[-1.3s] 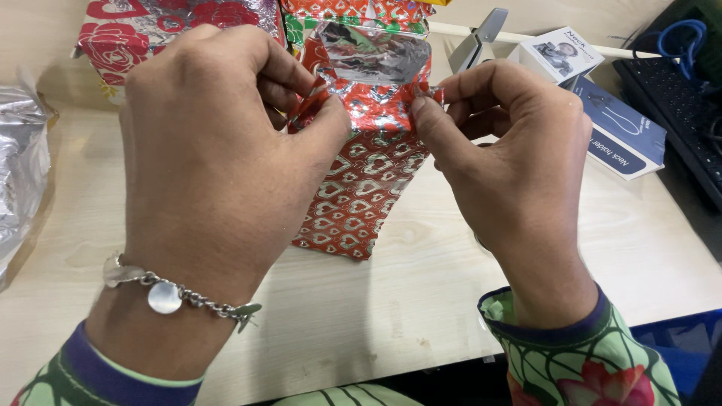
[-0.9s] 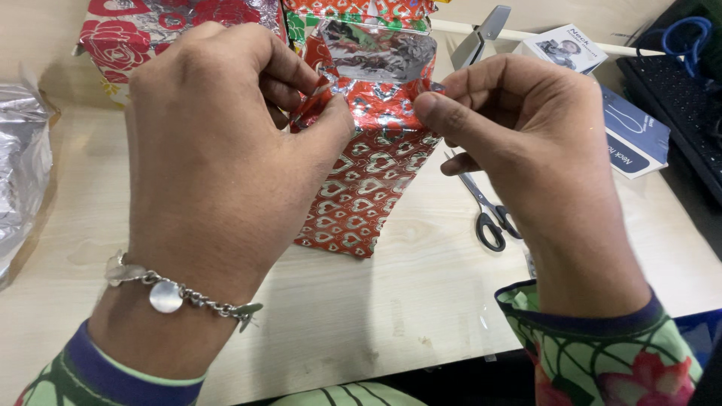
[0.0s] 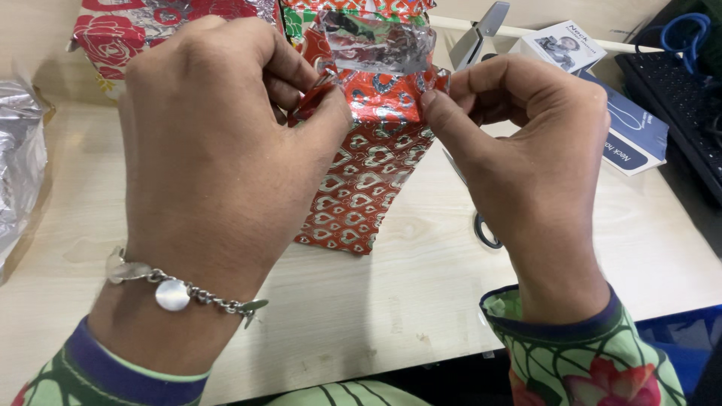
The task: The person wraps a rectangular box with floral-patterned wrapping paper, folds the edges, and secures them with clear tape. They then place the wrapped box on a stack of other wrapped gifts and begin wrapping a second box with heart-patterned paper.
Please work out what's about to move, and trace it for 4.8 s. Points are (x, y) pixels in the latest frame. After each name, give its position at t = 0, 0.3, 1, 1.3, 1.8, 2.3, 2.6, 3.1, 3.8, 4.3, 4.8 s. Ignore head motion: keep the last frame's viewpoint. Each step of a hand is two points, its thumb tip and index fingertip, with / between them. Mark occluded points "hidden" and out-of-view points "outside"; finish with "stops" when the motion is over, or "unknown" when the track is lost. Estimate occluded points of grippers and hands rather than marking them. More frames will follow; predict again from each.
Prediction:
box in red heart-patterned wrapping paper: (361, 151) (363, 150) (351, 151) (354, 151) (352, 152) (346, 152) (346, 153) (360, 153) (368, 159) (360, 158) (355, 149)
left hand: (339, 91)/(300, 94) (338, 81)/(312, 92) (308, 94)/(279, 65) (310, 73)/(272, 79) (317, 86)/(286, 76) (290, 41)/(276, 39) (295, 59)/(262, 38) (302, 71)/(289, 81) (300, 75)/(289, 65) (327, 90)/(309, 94) (327, 104)/(291, 32)
right hand: (429, 88)/(443, 94) (424, 81)/(435, 80) (421, 91)/(434, 94) (417, 93)/(432, 90) (418, 93)/(432, 91) (414, 95)/(427, 94) (414, 95)/(428, 98) (416, 93)/(429, 95) (405, 101)/(416, 97) (427, 114)/(423, 108) (428, 121)/(441, 50)

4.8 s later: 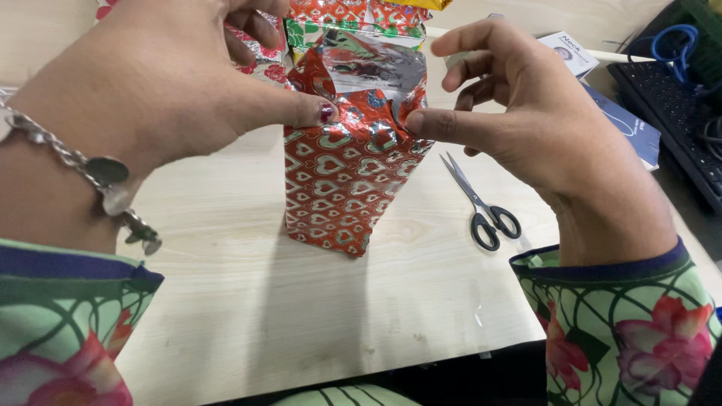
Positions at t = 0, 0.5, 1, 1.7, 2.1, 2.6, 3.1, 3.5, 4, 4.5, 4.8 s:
box in red heart-patterned wrapping paper: (350, 156) (348, 157) (343, 155) (344, 158) (345, 160) (348, 157) (350, 154) (350, 154) (341, 174) (345, 171) (348, 163)
left hand: (322, 113)/(287, 44) (311, 100)/(310, 73) (315, 88)/(302, 67) (314, 100)/(318, 84) (311, 105)/(315, 99) (330, 130)/(324, 105) (342, 132)/(327, 99) (332, 138)/(315, 113) (312, 166)/(303, 141) (316, 166)/(301, 141) (313, 157)/(303, 124)
right hand: (419, 127)/(431, 58) (419, 101)/(417, 78) (419, 100)/(419, 83) (407, 103)/(406, 92) (409, 136)/(406, 103) (415, 128)/(415, 98) (419, 134)/(425, 102) (413, 141)/(420, 109) (441, 168)/(444, 135) (446, 228)/(437, 222) (395, 285)/(389, 279)

